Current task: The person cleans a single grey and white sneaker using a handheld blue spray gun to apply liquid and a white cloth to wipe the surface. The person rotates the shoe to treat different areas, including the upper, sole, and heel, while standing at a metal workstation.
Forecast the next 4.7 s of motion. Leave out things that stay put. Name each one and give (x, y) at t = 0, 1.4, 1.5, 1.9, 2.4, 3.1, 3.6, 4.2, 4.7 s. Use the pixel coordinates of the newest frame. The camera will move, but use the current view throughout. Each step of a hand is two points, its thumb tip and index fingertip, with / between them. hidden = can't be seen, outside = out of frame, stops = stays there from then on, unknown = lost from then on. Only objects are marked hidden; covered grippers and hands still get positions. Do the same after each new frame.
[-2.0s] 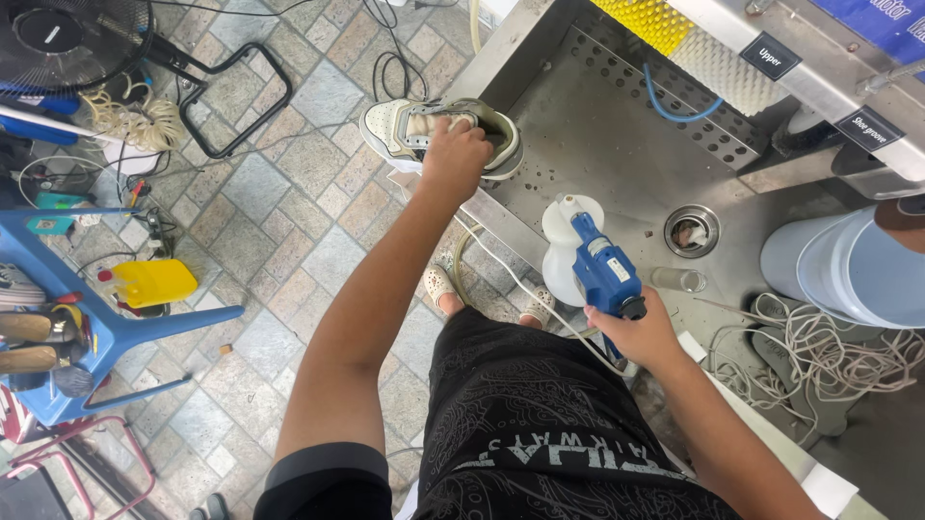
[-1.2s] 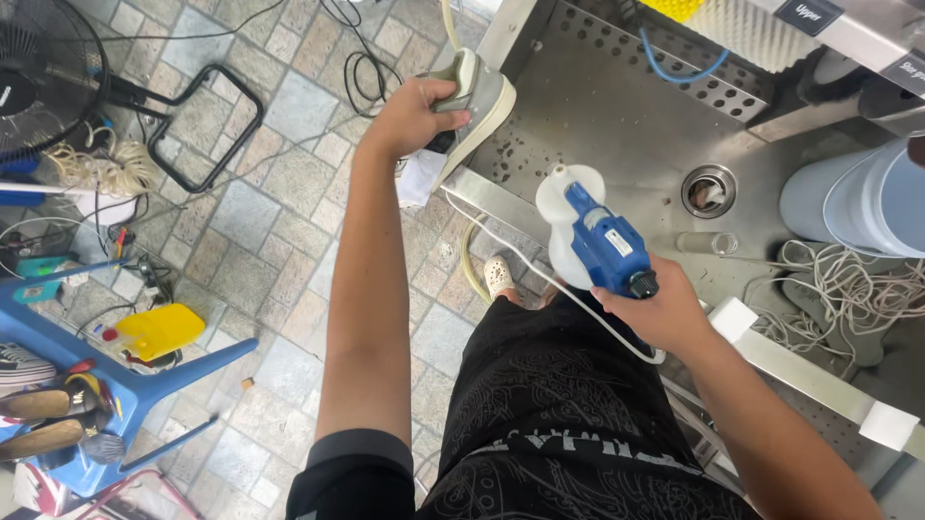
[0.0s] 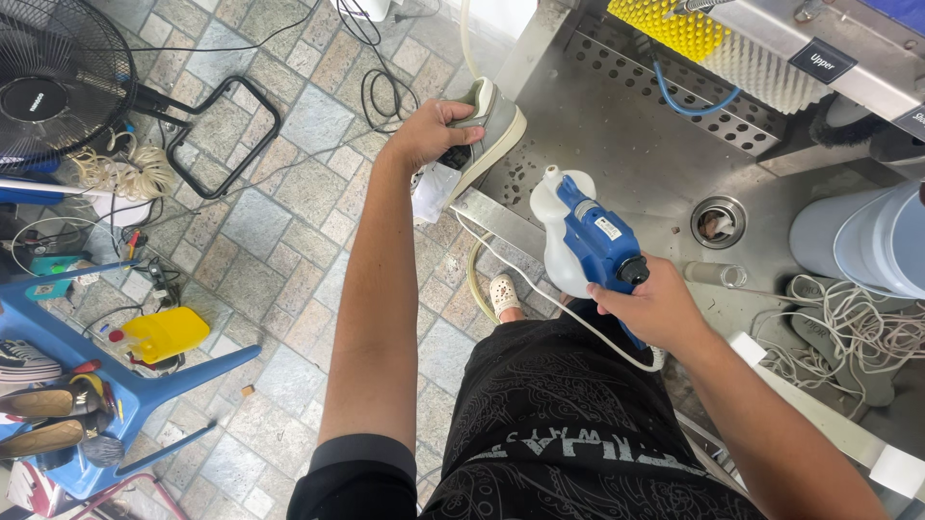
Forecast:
grey and white sneaker: (484, 137) (489, 140) (489, 140) (489, 137) (490, 136) (489, 137) (490, 136) (468, 153) (465, 163)
blue spray gun with white bottle: (593, 240) (588, 239) (590, 238) (576, 252) (584, 243) (581, 246) (581, 258) (611, 290) (629, 286)
small white cloth: (431, 194) (434, 193) (433, 193) (432, 191) (433, 192) (434, 192) (441, 191) (414, 187) (433, 166)
left hand: (483, 136)/(488, 122) (485, 137)/(490, 124) (485, 138)/(490, 125) (484, 134)/(490, 125) (486, 134)/(491, 121) (487, 134)/(491, 123) (490, 131)/(487, 123) (491, 207)/(471, 151) (436, 168)/(423, 159)
right hand: (594, 291)/(599, 279) (589, 290)/(593, 279) (590, 288)/(595, 277) (581, 299)/(585, 283) (585, 292)/(589, 279) (583, 296)/(588, 282) (587, 305)/(590, 285) (613, 334)/(613, 302) (626, 332)/(622, 315)

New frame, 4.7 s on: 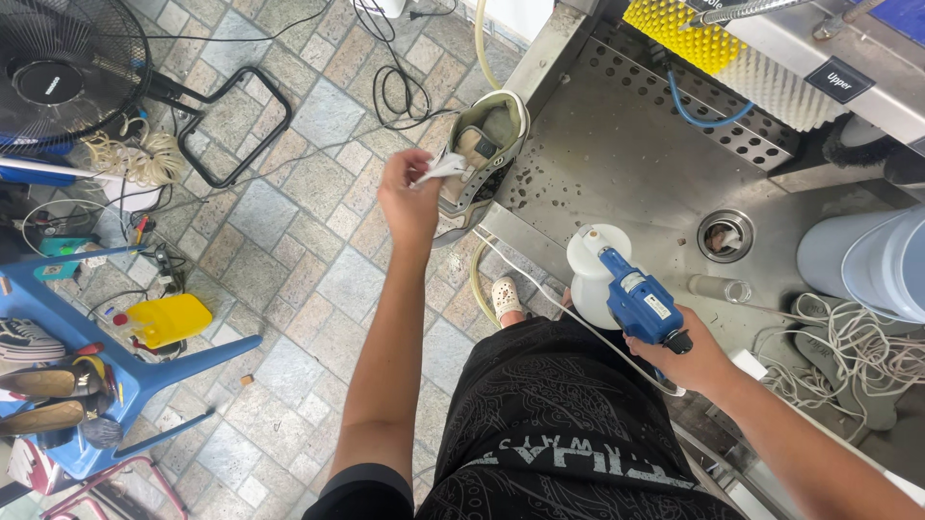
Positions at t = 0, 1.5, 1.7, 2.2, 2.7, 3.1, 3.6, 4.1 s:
blue spray gun with white bottle: (633, 296) (611, 244) (617, 239) (605, 241) (601, 242) (590, 253) (590, 253) (580, 259)
left hand: (444, 170)/(432, 160) (459, 140)/(466, 131) (459, 142)/(466, 132) stops
right hand: (629, 342)/(625, 325) (610, 297)/(616, 294) (613, 294)/(619, 287) (603, 297)/(609, 293) (601, 299)/(607, 299) (593, 307)/(600, 308) (593, 304)/(597, 303) (587, 311)/(592, 311)

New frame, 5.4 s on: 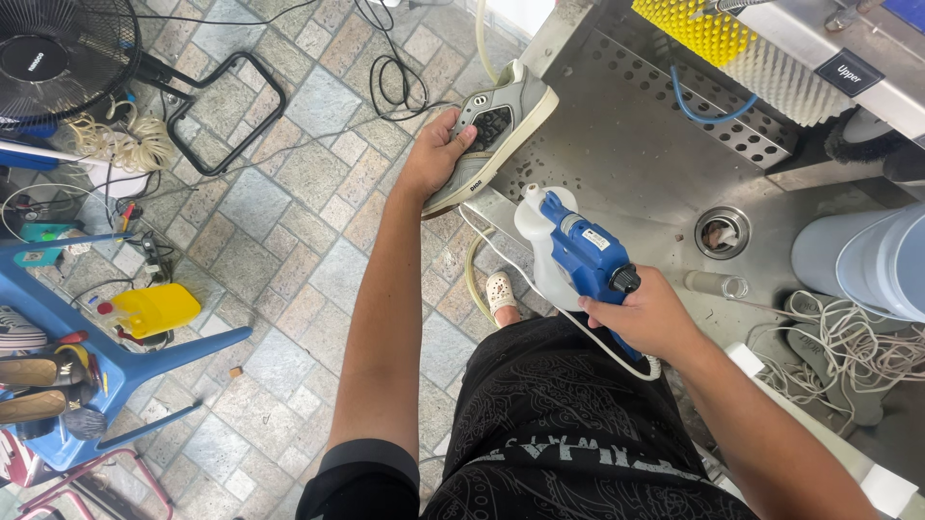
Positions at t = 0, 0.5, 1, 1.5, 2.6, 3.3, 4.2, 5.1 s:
grey and white sneaker: (490, 140) (489, 140) (489, 137) (461, 129) (490, 113) stops
blue spray gun with white bottle: (581, 253) (589, 243) (592, 240) (605, 246) (605, 248) (603, 249) (590, 255) (591, 251)
left hand: (474, 129)/(479, 126) (475, 128)/(478, 126) (475, 126)/(476, 122) (468, 124)/(458, 113) (486, 115)/(492, 105) stops
right hand: (585, 305)/(590, 304) (591, 296)/(597, 300) (594, 293)/(600, 295) (611, 299)/(616, 290) (609, 302)/(613, 291) (607, 302)/(612, 293) (595, 306)/(600, 295) (595, 302)/(599, 290)

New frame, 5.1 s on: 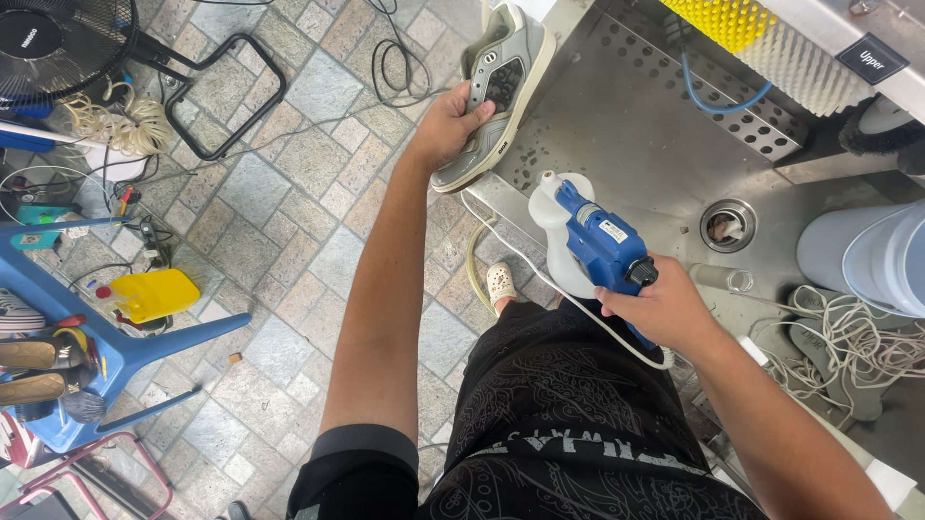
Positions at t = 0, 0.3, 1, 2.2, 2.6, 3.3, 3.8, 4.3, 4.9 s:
grey and white sneaker: (496, 101) (494, 100) (456, 133) (458, 148) stops
blue spray gun with white bottle: (597, 243) (592, 247) (652, 238) (619, 241) (604, 236) (623, 238) stops
left hand: (492, 105)/(499, 98) (493, 105)/(498, 98) (460, 144)/(447, 129) (467, 158)/(460, 147) stops
right hand: (600, 294)/(605, 282) (597, 297)/(602, 288) (637, 287)/(639, 272) (617, 294)/(620, 291) (605, 290)/(607, 287) (621, 289)/(624, 283) stops

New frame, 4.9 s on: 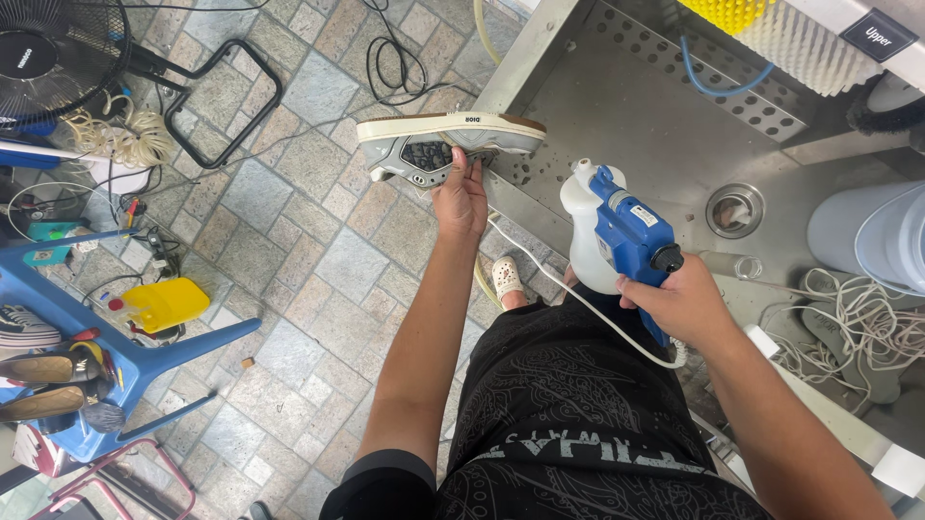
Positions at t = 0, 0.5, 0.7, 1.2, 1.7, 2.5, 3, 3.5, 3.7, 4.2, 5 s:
grey and white sneaker: (449, 143) (449, 132) (449, 129) (452, 103) (451, 103) (450, 103) (450, 103) (451, 103) (452, 103) (451, 103) (452, 125)
blue spray gun with white bottle: (624, 231) (635, 236) (635, 237) (633, 236) (618, 220) (614, 220) (612, 220) (609, 223) (618, 217) (611, 226) (634, 252)
left hand: (456, 154)/(452, 142) (497, 156)/(481, 141) (508, 148)/(484, 135) (460, 86)/(463, 91) (460, 85)/(461, 89) (460, 84)/(458, 89) (459, 84)/(459, 89) (459, 85)/(459, 89) (461, 86)/(460, 89) (461, 84)/(459, 89) (493, 116)/(468, 121)
right hand: (622, 284)/(624, 279) (630, 286)/(632, 279) (631, 289)/(630, 280) (625, 292)/(624, 277) (610, 279)/(610, 264) (609, 278)/(609, 270) (607, 277)/(608, 269) (606, 280)/(607, 272) (608, 273)/(610, 258) (607, 281)/(608, 272) (625, 303)/(626, 291)

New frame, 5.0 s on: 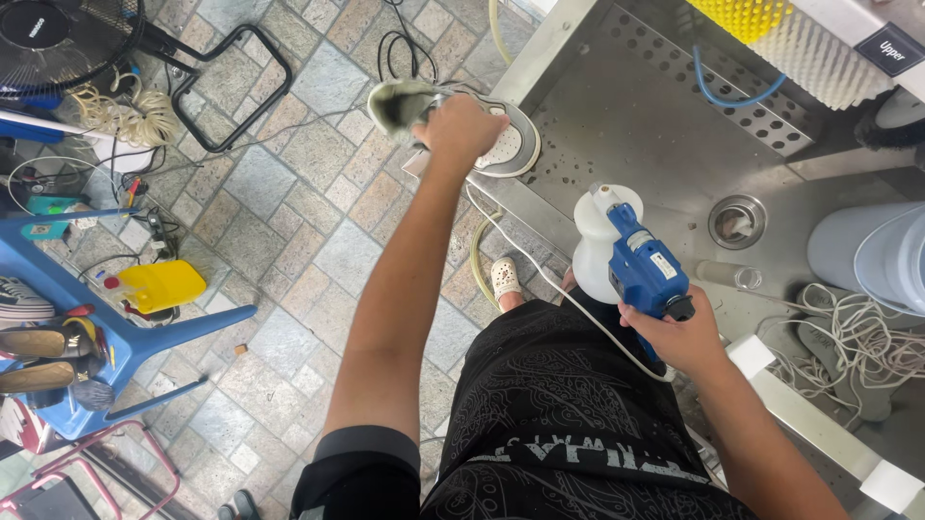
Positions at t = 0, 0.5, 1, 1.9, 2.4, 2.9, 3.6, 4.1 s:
grey and white sneaker: (460, 127) (457, 125) (473, 163) (476, 168) stops
blue spray gun with white bottle: (636, 260) (626, 273) (614, 255) (632, 237) (609, 245) (618, 239) (622, 235) (603, 245)
left hand: (501, 120)/(475, 124) (479, 154)/(478, 141) (494, 150)/(476, 147) (496, 162)/(479, 158) stops
right hand: (625, 310)/(626, 299) (616, 320)/(622, 301) (594, 298)/(599, 294) (624, 293)/(630, 296) (608, 300)/(616, 302) (612, 295)/(617, 296) (613, 291)/(617, 291) (604, 300)/(610, 299)

